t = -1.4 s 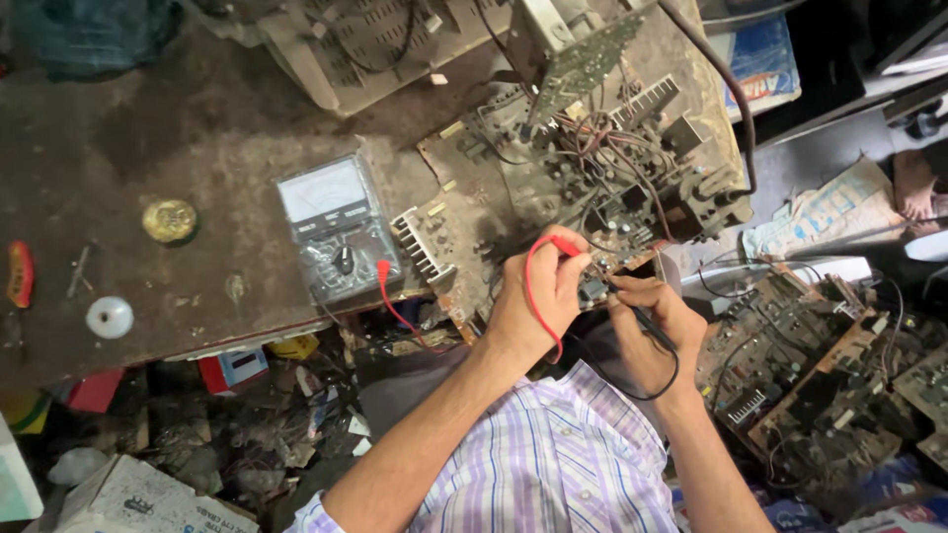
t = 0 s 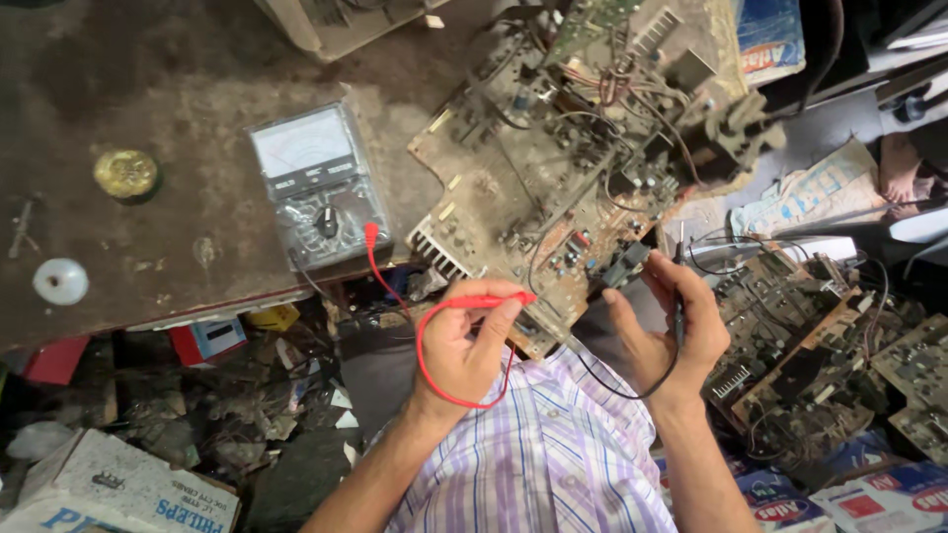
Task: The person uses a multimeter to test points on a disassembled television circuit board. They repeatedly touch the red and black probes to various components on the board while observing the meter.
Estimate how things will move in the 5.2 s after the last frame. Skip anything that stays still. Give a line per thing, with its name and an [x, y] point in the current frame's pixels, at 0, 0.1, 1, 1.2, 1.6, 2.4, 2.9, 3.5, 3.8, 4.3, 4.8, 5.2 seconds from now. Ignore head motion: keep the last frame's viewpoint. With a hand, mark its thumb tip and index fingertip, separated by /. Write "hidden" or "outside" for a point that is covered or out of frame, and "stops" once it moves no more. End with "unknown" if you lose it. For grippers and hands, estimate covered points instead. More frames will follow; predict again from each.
red multimeter probe: [501, 301] [507, 314] [504, 235] [501, 223] [497, 224] [495, 225] [475, 219] [477, 220] [479, 219] [533, 227] [571, 231] [570, 235]
black multimeter probe: [678, 296] [689, 292] [701, 358] [628, 363] [652, 327] [682, 335] [625, 327] [639, 374] [667, 348] [653, 348] stops
left hand: [510, 308]/[510, 291] [524, 319]/[524, 302] [524, 239]/[509, 219] [521, 229]/[510, 214] [519, 228]/[503, 206] [514, 229]/[503, 212] [494, 222]/[477, 206] [497, 224]/[485, 207] [499, 224]/[482, 205] [548, 234]/[537, 213] [585, 242]/[577, 224] [585, 245]/[575, 224]
right hand: [612, 293]/[661, 262] [621, 292]/[672, 258] [680, 357]/[702, 333] [600, 345]/[611, 331] [631, 310]/[640, 294] [668, 324]/[672, 318] [613, 326]/[611, 314] [627, 357]/[637, 350] [656, 337]/[665, 330] [634, 334]/[640, 324] [631, 345]/[648, 335] [634, 342]/[651, 331]

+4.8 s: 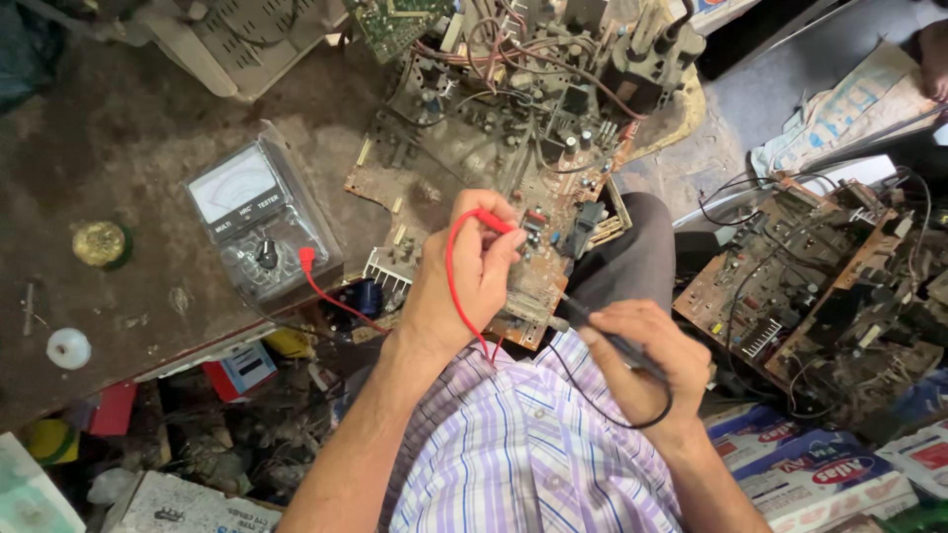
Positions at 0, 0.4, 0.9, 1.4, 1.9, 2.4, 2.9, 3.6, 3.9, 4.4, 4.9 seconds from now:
red multimeter probe: [499, 225] [501, 229] [497, 225] [499, 223] [505, 226] [561, 383] [615, 364] [619, 367] [628, 360] [610, 337] [590, 315]
black multimeter probe: [613, 336] [617, 329] [594, 309] [592, 302] [595, 303] [601, 339] [562, 371] [496, 237] stops
left hand: [516, 234]/[504, 218] [519, 237]/[504, 217] [516, 235]/[504, 211] [516, 239]/[506, 207] [517, 236]/[509, 208] [568, 394]/[554, 374] [527, 351]/[537, 324] [509, 247]/[500, 228] [505, 244]/[496, 220] [507, 243]/[500, 210] [510, 244]/[501, 207]
right hand: [585, 331]/[597, 318] [593, 326]/[606, 312] [568, 299]/[582, 293] [569, 290]/[582, 287] [572, 283]/[583, 283] [608, 357]/[598, 330] [582, 374]/[619, 339] [590, 387]/[599, 339] [604, 376]/[609, 333] [580, 323]/[592, 314] [564, 296]/[574, 292]

